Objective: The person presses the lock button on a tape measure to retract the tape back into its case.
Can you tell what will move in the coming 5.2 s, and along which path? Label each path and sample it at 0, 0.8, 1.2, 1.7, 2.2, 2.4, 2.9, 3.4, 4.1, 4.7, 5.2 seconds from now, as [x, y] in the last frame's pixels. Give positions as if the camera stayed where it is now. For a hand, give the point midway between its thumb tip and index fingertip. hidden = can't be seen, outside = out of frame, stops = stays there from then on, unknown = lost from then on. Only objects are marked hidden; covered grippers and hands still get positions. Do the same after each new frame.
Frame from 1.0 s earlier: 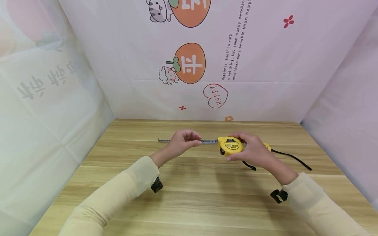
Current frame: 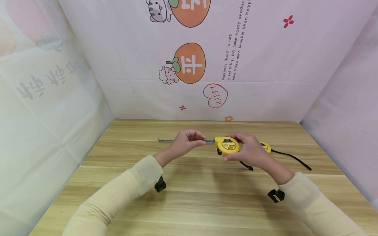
yellow tape measure with black strap: [227, 146] [226, 146] [225, 146] [224, 147] [224, 147] [224, 147] [222, 147] [222, 148] [221, 146] [219, 148] [216, 150]
left hand: [209, 141] [211, 142] [213, 142] [214, 142] [214, 143] [214, 143] [214, 143] [213, 143] [216, 146] [216, 148] [213, 151]
right hand: [227, 148] [225, 149] [225, 149] [224, 149] [223, 150] [223, 150] [222, 151] [222, 151] [221, 150] [218, 151] [216, 153]

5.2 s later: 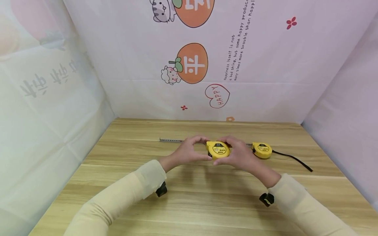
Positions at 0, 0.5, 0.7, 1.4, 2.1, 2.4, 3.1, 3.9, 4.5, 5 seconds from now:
yellow tape measure with black strap: [219, 150] [216, 151] [215, 152] [213, 155] [210, 160] [209, 162] [208, 165] stops
left hand: [215, 151] [214, 152] [213, 152] [210, 156] [208, 161] [208, 163] [207, 166] [207, 166] [207, 165] [207, 163]
right hand: [218, 153] [217, 154] [216, 154] [216, 158] [213, 162] [212, 165] [211, 167] [211, 168] [211, 167] [213, 165]

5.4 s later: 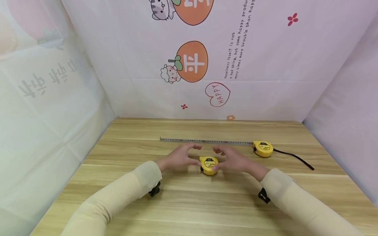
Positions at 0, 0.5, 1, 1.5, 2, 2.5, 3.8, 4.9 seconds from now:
left hand: [205, 155] [189, 143] [175, 137] [168, 137] stops
right hand: [216, 158] [229, 145] [247, 141] [257, 141] [257, 145] [257, 147] [257, 147] [261, 144]

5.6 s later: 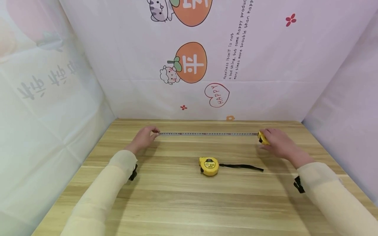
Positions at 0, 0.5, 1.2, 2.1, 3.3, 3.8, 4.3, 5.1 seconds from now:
yellow tape measure with black strap: [265, 138] [266, 135] [269, 133] [273, 133] stops
left hand: [163, 134] [159, 128] [156, 124] stops
right hand: [264, 139] [264, 136] [266, 134] [268, 138] [269, 143] [270, 143] [270, 142] [269, 138]

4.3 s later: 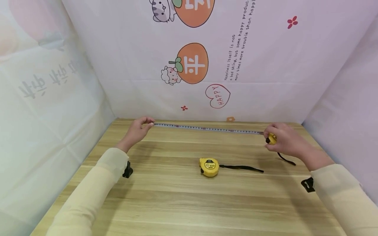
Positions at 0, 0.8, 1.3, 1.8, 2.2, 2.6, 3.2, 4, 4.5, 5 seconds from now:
right hand: [270, 143] [269, 140] [268, 142] [269, 146] [269, 145] [268, 137] [271, 135] [269, 134] [271, 133] [272, 134]

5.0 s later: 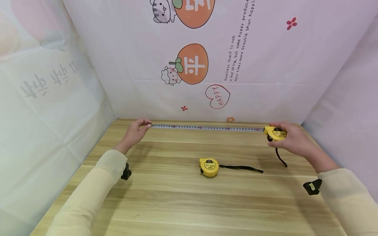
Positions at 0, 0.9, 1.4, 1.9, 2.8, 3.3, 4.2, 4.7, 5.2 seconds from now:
yellow tape measure with black strap: [276, 134] [271, 132] [270, 132] [269, 133] [264, 134] [261, 133] [256, 132] [253, 132] [248, 131]
left hand: [155, 124] [160, 124] [160, 124] [162, 123] [171, 124] [175, 124] [179, 124] [182, 124] [186, 124]
right hand: [272, 134] [268, 133] [268, 132] [267, 133] [263, 134] [260, 133] [256, 132] [253, 131] [249, 131]

